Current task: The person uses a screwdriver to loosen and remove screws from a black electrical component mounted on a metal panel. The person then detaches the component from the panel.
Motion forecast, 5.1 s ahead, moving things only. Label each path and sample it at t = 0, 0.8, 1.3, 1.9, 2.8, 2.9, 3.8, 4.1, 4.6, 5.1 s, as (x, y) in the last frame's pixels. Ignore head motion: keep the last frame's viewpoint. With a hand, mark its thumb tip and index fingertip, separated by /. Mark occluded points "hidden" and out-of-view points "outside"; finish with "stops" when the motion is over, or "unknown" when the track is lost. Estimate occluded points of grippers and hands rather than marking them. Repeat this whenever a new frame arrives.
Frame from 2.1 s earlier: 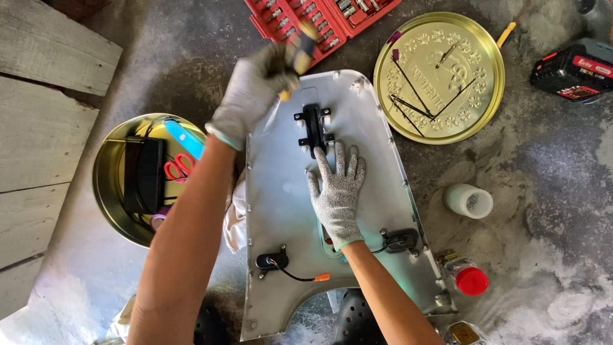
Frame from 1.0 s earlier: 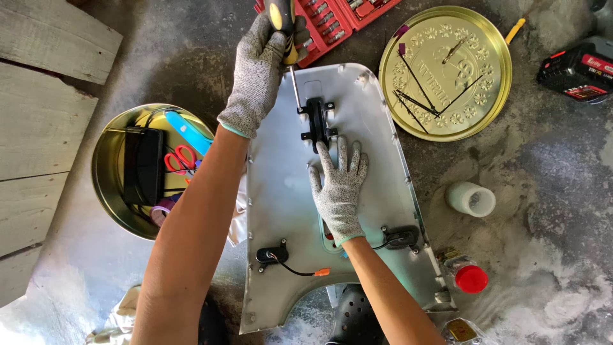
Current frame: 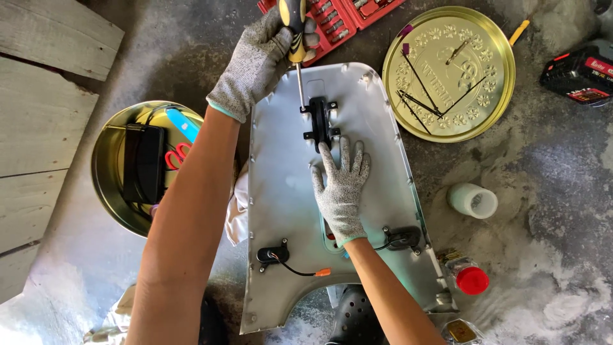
left hand: (291, 28)/(304, 5) (299, 49)/(311, 33) (305, 45)/(282, 38) (313, 63)/(313, 49) (314, 66)/(294, 56) (310, 58)/(306, 44) (305, 70)/(304, 54) (307, 61)/(290, 47) (307, 65)/(281, 47) (307, 71)/(306, 51)

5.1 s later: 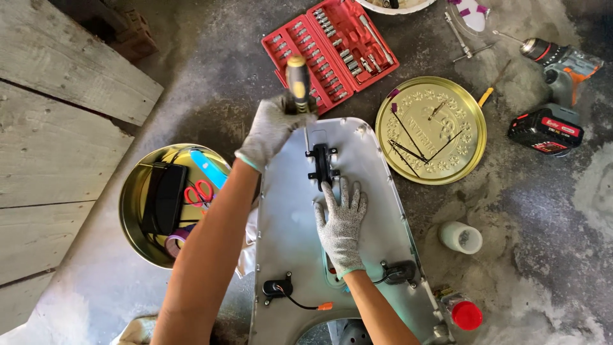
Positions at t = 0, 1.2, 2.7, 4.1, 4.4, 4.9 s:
black and yellow screwdriver: (302, 100) (298, 98) (297, 105) (322, 130) (323, 104) (330, 93)
left hand: (314, 119)/(314, 105) (313, 117)/(302, 104) (310, 133)/(317, 128) (308, 147)/(303, 141) (309, 126)/(309, 120) (334, 120)/(334, 114)

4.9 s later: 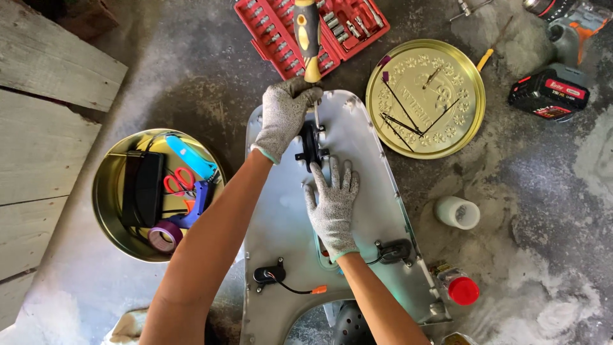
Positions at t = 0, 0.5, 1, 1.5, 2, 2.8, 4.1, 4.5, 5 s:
left hand: (318, 94)/(318, 87) (322, 95)/(322, 90) (320, 86)/(314, 64) (319, 83)/(320, 72) (339, 80)/(315, 71) (340, 96)/(328, 78) (333, 90)/(332, 85) (325, 91)/(331, 84) (334, 70)/(326, 42)

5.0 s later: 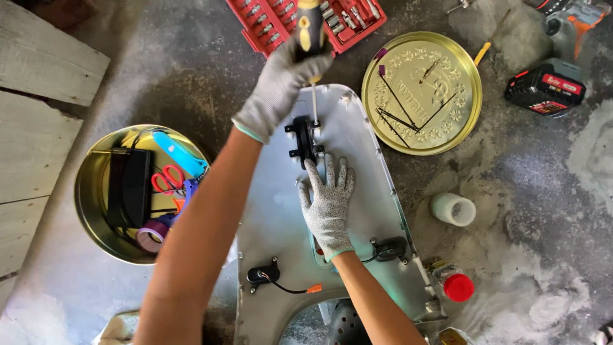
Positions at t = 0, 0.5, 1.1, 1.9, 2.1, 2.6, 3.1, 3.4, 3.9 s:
black and yellow screwdriver: (310, 53) (320, 52) (326, 83) (328, 83) (322, 81) (308, 79) stops
black electrical component with four mounting tabs: (305, 140) (305, 140) (304, 154) stops
left hand: (330, 64)/(321, 36) (323, 38)/outside (322, 71)/(303, 51) (317, 70)/(320, 68) (326, 49)/(307, 51) (321, 46)/(281, 61) (319, 50)/(297, 43) (311, 57)/(311, 31) (308, 61)/(311, 31)
right hand: (300, 184)/(309, 159) (302, 184)/(312, 160) (307, 134)/(316, 128) stops

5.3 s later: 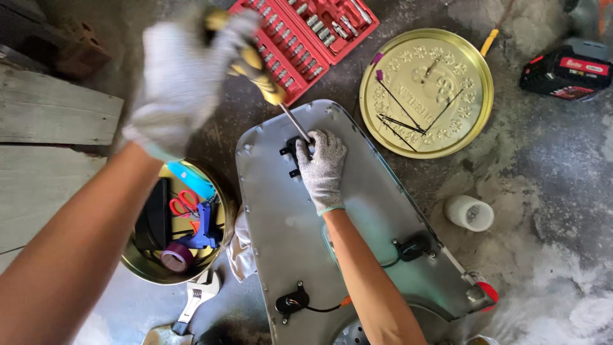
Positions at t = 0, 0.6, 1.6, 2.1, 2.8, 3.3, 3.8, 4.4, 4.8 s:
black and yellow screwdriver: (263, 82) (197, 252) (258, 236) stops
black electrical component with four mounting tabs: (295, 157) (299, 165) (302, 160) (302, 161) (272, 225) (331, 265) (268, 259) (276, 243) (269, 250)
silver metal panel: (330, 218) (330, 218) (330, 218) (330, 218) (330, 218) (330, 218) (321, 210) stops
left hand: (256, 20)/(242, 20) (173, 204)/(185, 193) (302, 180)/(290, 167) (295, 178)/(291, 167) (254, 262)/(293, 213) (326, 305)/(333, 264) (270, 268)/(259, 255) (276, 255)/(279, 250) (271, 264)/(269, 257)
right hand: (298, 142)/(310, 133) (304, 134)/(304, 132) (322, 169)/(322, 156) (324, 166)/(325, 149) (323, 232)/(324, 190) (379, 243)/(377, 235) (374, 169)/(383, 153) (385, 161)/(391, 157) (402, 147)/(402, 139)

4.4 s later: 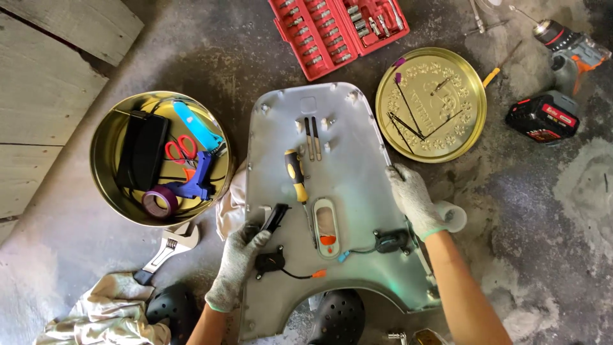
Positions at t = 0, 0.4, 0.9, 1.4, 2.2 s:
black electrical component with four mounting tabs: (270, 221) (261, 226) (221, 232) (222, 232) (275, 220)
silver metal panel: (324, 196) (321, 196) (295, 190) (297, 185) (328, 199)
left hand: (267, 233)/(268, 229) (260, 241)/(257, 235) (217, 250)/(216, 235) (220, 248)/(217, 231) (273, 234)/(268, 215)
right hand: (388, 170)/(391, 169) (406, 161)/(403, 156) (370, 145)/(363, 149) (370, 127)/(366, 127) (349, 176)/(348, 169)

